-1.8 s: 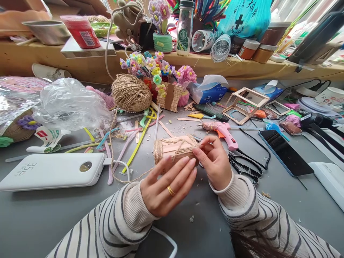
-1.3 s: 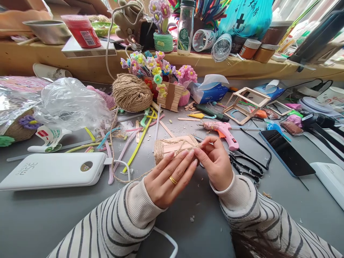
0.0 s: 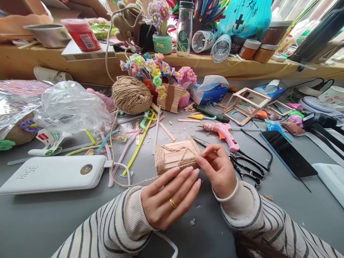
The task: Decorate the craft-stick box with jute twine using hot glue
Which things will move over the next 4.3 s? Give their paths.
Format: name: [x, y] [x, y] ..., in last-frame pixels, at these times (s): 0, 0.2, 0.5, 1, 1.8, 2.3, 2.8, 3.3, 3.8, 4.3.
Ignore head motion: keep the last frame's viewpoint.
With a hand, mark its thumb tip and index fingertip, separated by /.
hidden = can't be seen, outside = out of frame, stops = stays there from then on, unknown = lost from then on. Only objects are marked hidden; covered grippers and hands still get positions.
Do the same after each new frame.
left hand: [188, 199]/[199, 185] [185, 190]/[195, 176] [176, 170]/[184, 166] [176, 172]/[178, 174] [174, 175]/[183, 172] [175, 173]/[184, 171] [173, 167]/[179, 164] [174, 167]/[180, 164] stops
right hand: [199, 158]/[206, 156] [198, 159]/[205, 156] [198, 159]/[205, 157] [198, 159]/[206, 156] [201, 158]/[206, 156] [200, 161]/[204, 150] [197, 162]/[201, 146] [198, 162]/[200, 146] [197, 165]/[200, 146] [193, 162]/[200, 146]

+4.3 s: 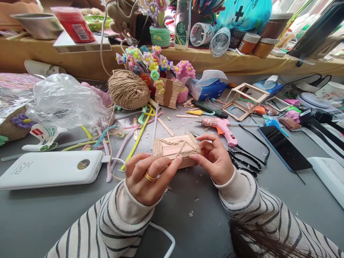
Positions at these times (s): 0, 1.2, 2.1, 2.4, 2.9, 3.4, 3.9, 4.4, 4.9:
left hand: [173, 161]/[181, 159] [169, 165]/[180, 165] [169, 162]/[183, 161] [167, 161]/[182, 161] [171, 163]/[180, 157] [181, 176]/[192, 165] [183, 172]/[193, 164] stops
right hand: [191, 156]/[198, 141] [194, 152]/[198, 140] [194, 153]/[197, 140] [193, 153]/[197, 140] [193, 153]/[198, 140] [193, 153]/[197, 141] [193, 153]/[197, 140] [201, 152]/[200, 140] [200, 154]/[200, 140]

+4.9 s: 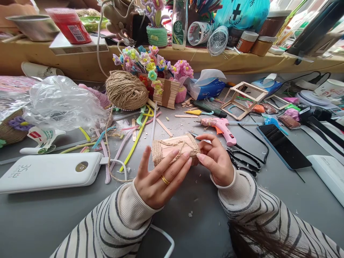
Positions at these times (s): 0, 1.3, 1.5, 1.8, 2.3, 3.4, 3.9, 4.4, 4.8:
craft-stick box: [175, 150] [176, 150] [176, 150] [175, 150] [176, 150] [178, 153] [178, 154] [180, 151] [181, 154]
strand of jute twine: [180, 151] [179, 153] [179, 153] [179, 153] [179, 153] [179, 157] [178, 160] [178, 155] [179, 154]
left hand: [180, 173]/[191, 163] [176, 171]/[190, 165] [176, 172]/[190, 164] [176, 172]/[190, 164] [177, 172]/[190, 165] [169, 166]/[167, 139] [173, 161]/[163, 132] [182, 159]/[169, 124] [180, 158]/[172, 128]
right hand: [198, 154]/[198, 140] [194, 152]/[196, 141] [194, 152]/[197, 140] [194, 152]/[197, 140] [194, 151]/[197, 141] [195, 149]/[198, 137] [196, 146]/[198, 134] [195, 144]/[197, 131] [196, 144]/[200, 134]

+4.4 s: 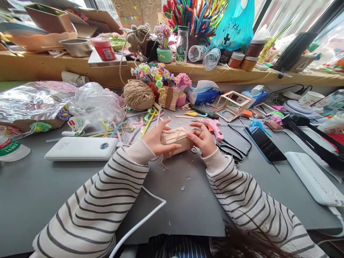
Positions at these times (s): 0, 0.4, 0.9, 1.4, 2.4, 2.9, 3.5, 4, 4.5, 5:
pink hot glue gun: [212, 125] [212, 125] [212, 125] [212, 125] [211, 125] [213, 124] [221, 115] [222, 114] [218, 123] [215, 126]
strand of jute twine: [175, 143] [176, 141] [175, 142] [175, 143] [180, 149] stops
left hand: [178, 146]/[170, 121] [176, 144]/[171, 122] [171, 143]/[168, 141] [171, 144]/[172, 143] [172, 146]/[175, 147] [172, 145]/[174, 146] [172, 144]/[174, 145] [172, 144]/[174, 145] [173, 145]/[175, 145] [172, 148]/[175, 146]
right hand: [187, 133]/[191, 126] [188, 133]/[192, 128] [194, 129]/[192, 129] [191, 133]/[193, 128] [211, 124]/[217, 128] [210, 128]/[216, 126] [209, 130]/[221, 127] [232, 112]/[219, 123] [210, 132]/[221, 138] [209, 134]/[218, 141]

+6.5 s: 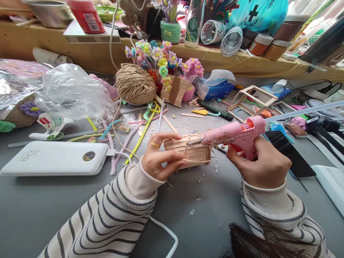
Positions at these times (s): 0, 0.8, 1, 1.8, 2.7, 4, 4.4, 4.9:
pink hot glue gun: [241, 133] [243, 133] [243, 133] [247, 133] [251, 133] [258, 134] [262, 133] [265, 133]
right hand: [233, 144]/[243, 154] [237, 144]/[244, 157] [237, 144]/[245, 158] [241, 144]/[251, 157] [243, 143]/[254, 156] [249, 144]/[257, 152] [251, 144]/[258, 151] [258, 144]/[260, 150]

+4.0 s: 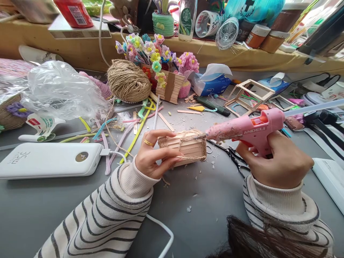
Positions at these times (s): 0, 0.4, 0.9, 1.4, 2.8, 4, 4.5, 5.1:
pink hot glue gun: [254, 128] [257, 128] [261, 128] [263, 128] [267, 133] [233, 113] [234, 114] [237, 116]
right hand: [245, 139]/[252, 147] [246, 139]/[254, 146] [253, 139]/[256, 145] [253, 139]/[258, 147] [251, 143]/[261, 125] [227, 120]/[235, 121] [211, 118]/[211, 121] [194, 129]/[197, 131]

